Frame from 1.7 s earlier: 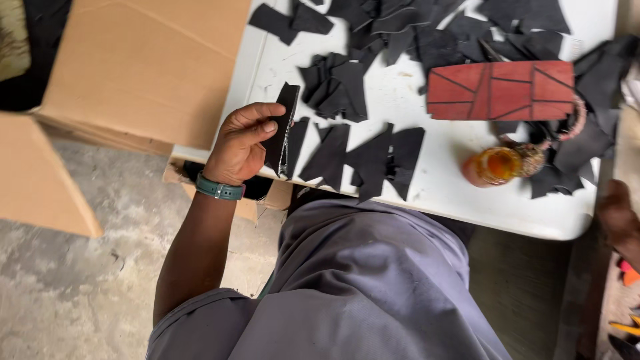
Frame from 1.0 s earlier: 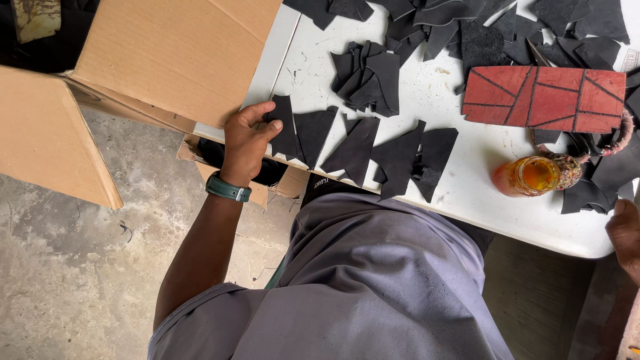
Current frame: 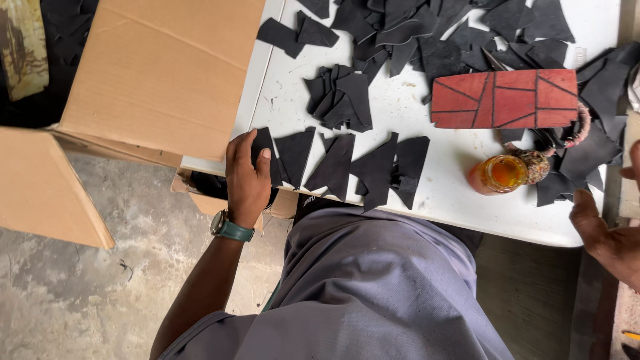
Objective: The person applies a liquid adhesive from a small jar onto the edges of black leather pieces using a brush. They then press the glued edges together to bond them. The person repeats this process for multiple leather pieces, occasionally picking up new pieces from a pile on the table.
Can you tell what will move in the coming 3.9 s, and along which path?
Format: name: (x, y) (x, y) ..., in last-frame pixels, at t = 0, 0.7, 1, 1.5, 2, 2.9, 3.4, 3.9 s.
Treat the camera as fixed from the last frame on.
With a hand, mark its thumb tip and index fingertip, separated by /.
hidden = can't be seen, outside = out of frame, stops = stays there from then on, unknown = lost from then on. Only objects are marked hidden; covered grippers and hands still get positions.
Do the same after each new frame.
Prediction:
black leather piece: (266, 155) (283, 151) stops
small stack of black leather pieces: (354, 99) (354, 99) (362, 112) (472, 101) (554, 56) (485, 93) (486, 131) (500, 135)
left hand: (269, 150)/(255, 129) (361, 101)/(358, 83) (356, 105)/(362, 85) (435, 98)/(434, 60) (489, 81)/(467, 45) (451, 108)/(443, 89) (444, 139)/(449, 105) (450, 157)/(468, 107)
right hand: (587, 199)/(633, 161) (596, 202)/outside (584, 202)/outside (497, 147)/(618, 43) (519, 92)/outside (502, 187)/(534, 121) (487, 210)/(504, 175) (499, 214)/(503, 176)

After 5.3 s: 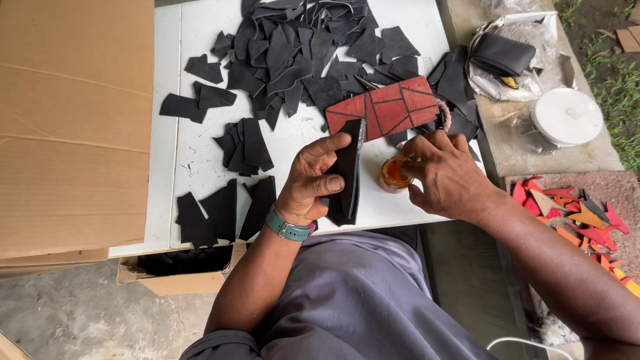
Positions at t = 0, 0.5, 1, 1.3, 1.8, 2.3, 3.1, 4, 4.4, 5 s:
small stack of black leather pieces: (347, 171) (354, 172) (341, 166) (345, 167) (348, 169) (354, 153) (352, 133) (360, 160) stops
left hand: (341, 186)/(347, 138) (347, 188)/(357, 139) (336, 181)/(342, 133) (339, 182)/(346, 136) (342, 183)/(349, 137) (357, 167)/(351, 122) (362, 150)/(343, 115) (354, 175)/(359, 128) stops
right hand: (413, 191)/(403, 171) (402, 201)/(379, 154) (408, 201)/(404, 168) (400, 198)/(402, 167) (411, 207)/(404, 177) (406, 203)/(415, 148) (387, 166)/(423, 106) (397, 210)/(386, 150) (388, 250)/(370, 202) (385, 236)/(367, 189)

